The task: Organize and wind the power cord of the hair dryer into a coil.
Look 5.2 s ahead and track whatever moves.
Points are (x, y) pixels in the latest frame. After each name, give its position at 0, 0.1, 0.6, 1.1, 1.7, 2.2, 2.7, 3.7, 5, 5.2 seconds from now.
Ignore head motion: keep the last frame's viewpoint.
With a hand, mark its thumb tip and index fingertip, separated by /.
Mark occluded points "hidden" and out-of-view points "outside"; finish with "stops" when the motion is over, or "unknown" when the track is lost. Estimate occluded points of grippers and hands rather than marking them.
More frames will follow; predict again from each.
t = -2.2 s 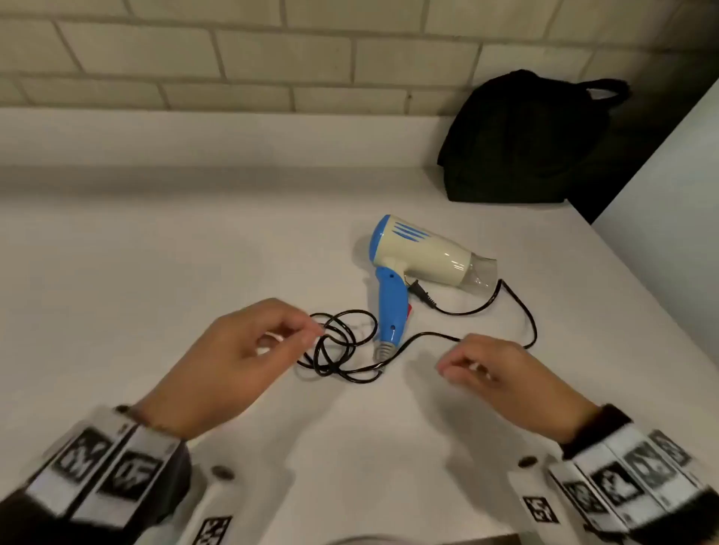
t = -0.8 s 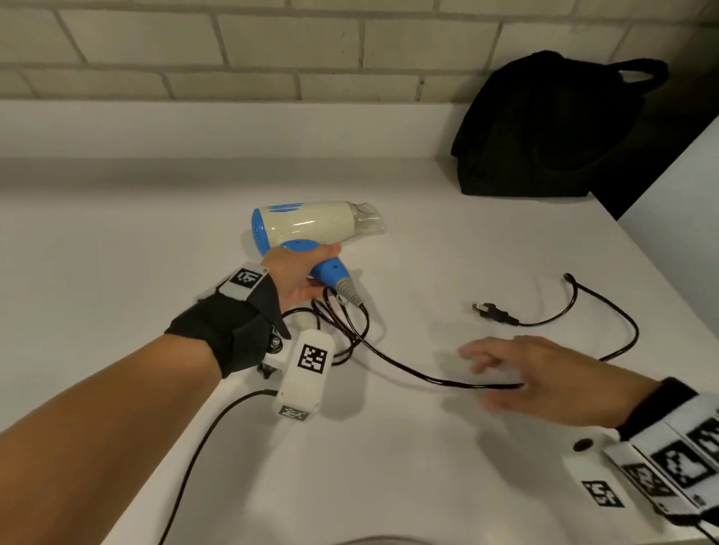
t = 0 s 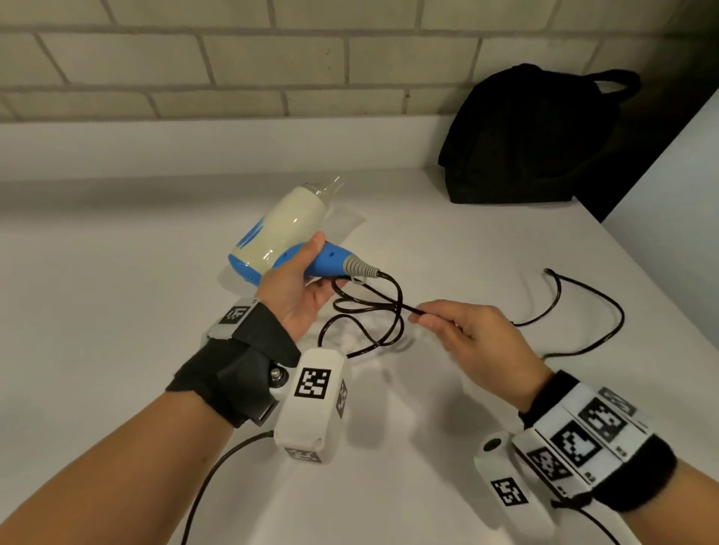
white and blue hair dryer: (286, 236) (281, 234) (209, 222) (181, 249) (181, 264) (267, 253) (269, 276) stops
black power cord with plug: (388, 312) (389, 310) (392, 390) (389, 365) (418, 339) (458, 295) (414, 327) (416, 318) (396, 298) (387, 284)
left hand: (324, 238)/(317, 235) (317, 232)/(311, 231) (267, 228)/(246, 231) (235, 255)/(222, 255) (232, 284)/(222, 284) (286, 309)/(243, 269) (334, 309)/(349, 330) (282, 314)/(299, 334) (269, 365)/(287, 374) (300, 351)/(291, 381)
right hand: (416, 315)/(401, 317) (420, 314)/(404, 315) (517, 413)/(521, 423) (525, 322)/(477, 280) (464, 336)/(474, 344) (478, 293)/(471, 298) (454, 345)/(458, 353) (501, 379)/(521, 367) (447, 271)/(454, 270) (425, 266)/(434, 266)

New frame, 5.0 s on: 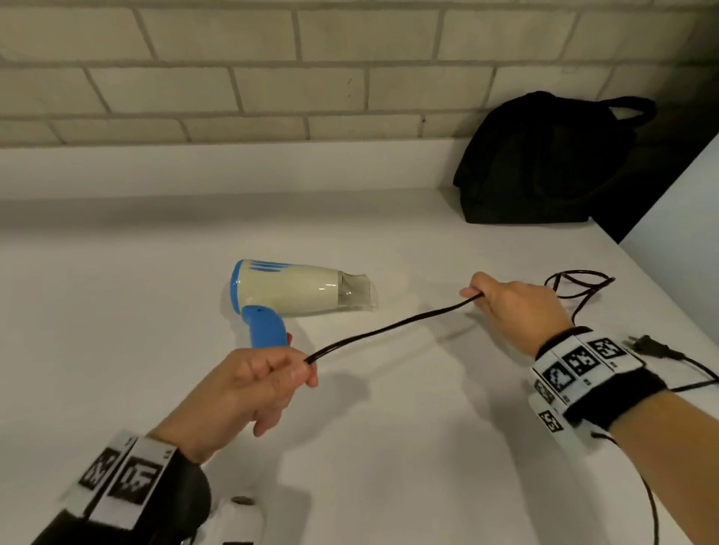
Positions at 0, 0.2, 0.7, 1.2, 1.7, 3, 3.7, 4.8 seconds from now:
black power cord with plug: (416, 318) (407, 304) (372, 346) (397, 338) (407, 367) (325, 295) (389, 332) (368, 337)
left hand: (301, 383)/(313, 391) (329, 370)/(318, 399) (323, 306)/(350, 308) (413, 359)/(437, 311) (396, 358)/(373, 402) (283, 257)/(272, 331) (405, 355)/(391, 385) (346, 299)/(336, 354)
right hand: (465, 292)/(472, 290) (443, 286)/(452, 286) (409, 355)/(374, 343) (397, 382)/(403, 404) (428, 366)/(405, 337) (353, 308)/(338, 324) (377, 409)/(392, 417) (373, 333)/(361, 330)

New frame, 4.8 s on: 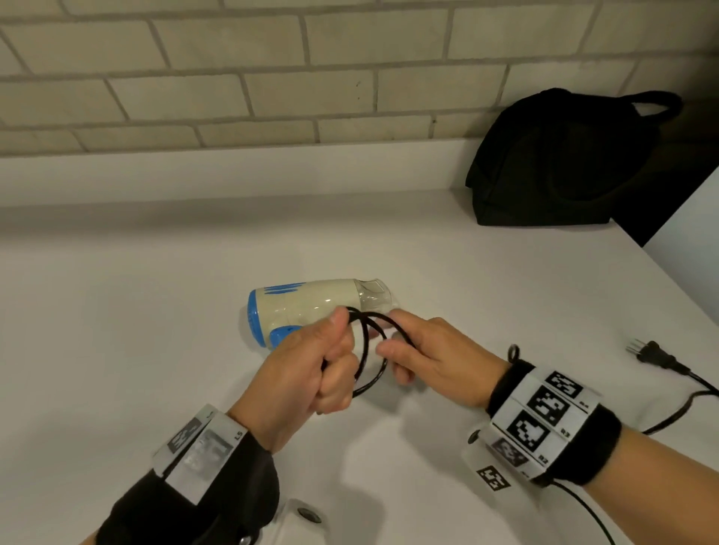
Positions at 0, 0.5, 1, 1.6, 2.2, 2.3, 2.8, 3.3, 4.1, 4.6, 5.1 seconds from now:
black power cord with plug: (368, 343) (365, 298) (387, 348) (380, 353) (367, 351) (360, 337) (296, 303) (400, 338) (375, 371) (327, 329) (341, 297)
left hand: (341, 306)/(328, 362) (361, 271)/(359, 343) (397, 348)/(388, 378) (354, 300)/(352, 358) (333, 289)/(332, 339) (316, 284)/(318, 331) (229, 254)/(245, 298) (406, 336)/(397, 387) (355, 305)/(336, 362) (276, 273)/(274, 326) (367, 295)/(356, 354)
right hand: (371, 340)/(361, 336) (404, 369)/(400, 372) (397, 412)/(379, 389) (363, 338)/(366, 336) (356, 292)/(359, 333) (352, 332)/(360, 338) (451, 379)/(445, 377) (393, 419)/(371, 435) (362, 320)/(362, 359) (382, 378)/(392, 375) (362, 401)/(367, 416)

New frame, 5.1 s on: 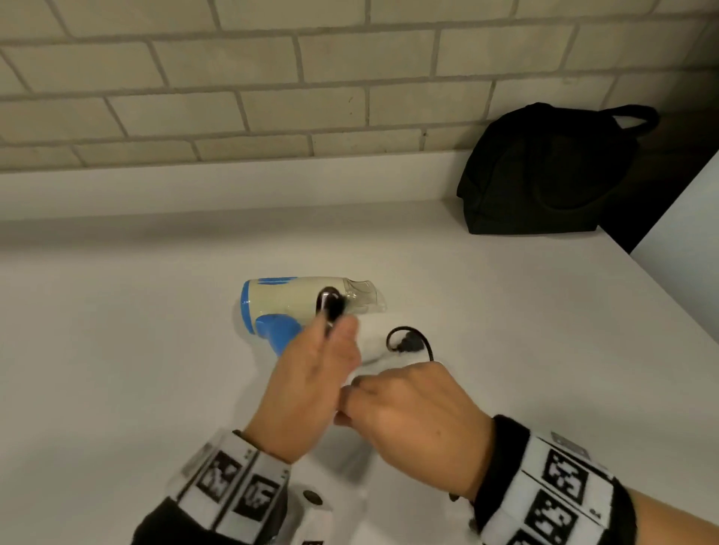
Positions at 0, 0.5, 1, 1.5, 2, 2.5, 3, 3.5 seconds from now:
black power cord with plug: (333, 306) (353, 366) (338, 347) (324, 334) (352, 353) (360, 374) (369, 379) (374, 379)
left hand: (357, 303)/(347, 360) (366, 379)/(342, 415) (311, 326)/(325, 354) (291, 308)/(304, 302) (327, 333)/(324, 347) (339, 323)/(325, 382) (362, 345)/(367, 378) (365, 341)/(369, 368)
right hand: (354, 407)/(359, 423) (391, 378)/(387, 380) (365, 331)/(362, 350) (329, 410)/(341, 403) (377, 309)/(363, 329) (355, 315)/(333, 346) (353, 359)/(332, 368) (373, 365)/(350, 373)

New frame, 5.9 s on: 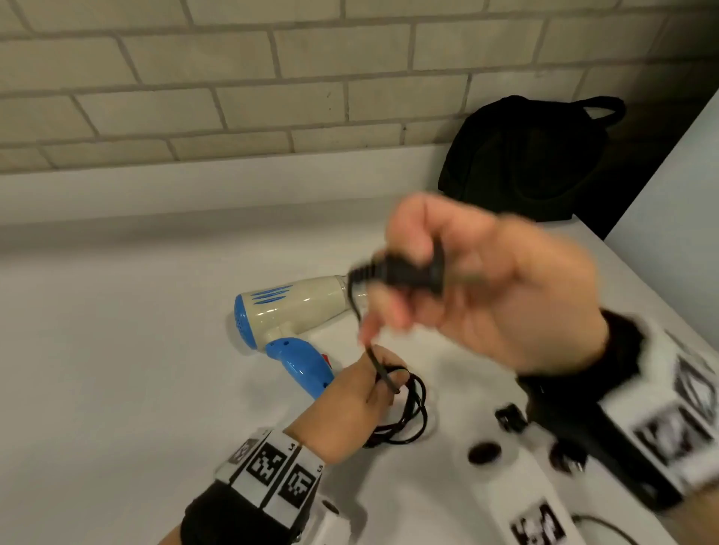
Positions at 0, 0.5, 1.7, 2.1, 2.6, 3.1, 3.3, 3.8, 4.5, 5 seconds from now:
black power cord with plug: (399, 405) (378, 413) (376, 372) (374, 363) (366, 363) (376, 369) (374, 371) (360, 363) (372, 386) (368, 358)
left hand: (404, 370)/(412, 379) (396, 387)/(393, 378) (367, 329)/(365, 339) (363, 326)/(363, 334) (368, 330)/(362, 340) (377, 338)/(358, 345) (370, 332)/(343, 335) (358, 327)/(330, 327) (375, 357)/(385, 332) (365, 322)/(372, 301)
right hand: (449, 298)/(427, 279) (422, 250)/(412, 276) (400, 323)/(374, 359) (375, 405)/(368, 340) (405, 411)/(388, 379) (485, 359)/(468, 330) (458, 319)/(437, 294) (471, 277)/(453, 254) (392, 269)/(378, 278) (351, 344)/(347, 350)

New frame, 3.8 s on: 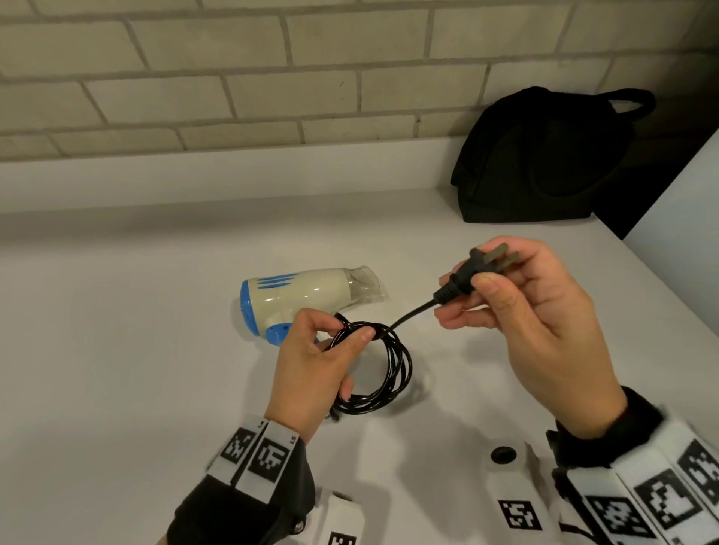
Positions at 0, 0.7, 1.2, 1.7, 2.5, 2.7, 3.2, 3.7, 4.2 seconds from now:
black power cord with plug: (372, 366) (381, 388) (378, 359) (384, 373) (379, 364) (367, 355) (369, 363) (382, 369) (387, 374)
left hand: (369, 327)/(340, 326) (386, 358)/(397, 333) (377, 323)/(385, 301) (378, 334)/(382, 331) (372, 326)/(378, 331) (358, 320)/(366, 321) (362, 330)/(355, 301) (359, 328)/(363, 331) (350, 321)/(369, 327)
right hand: (497, 282)/(475, 256) (404, 267)/(389, 275) (360, 343)/(356, 349) (390, 358)/(368, 370) (364, 407)/(374, 369) (356, 367)/(373, 367) (386, 343)/(383, 370) (376, 424)/(404, 428) (365, 440)/(398, 447)

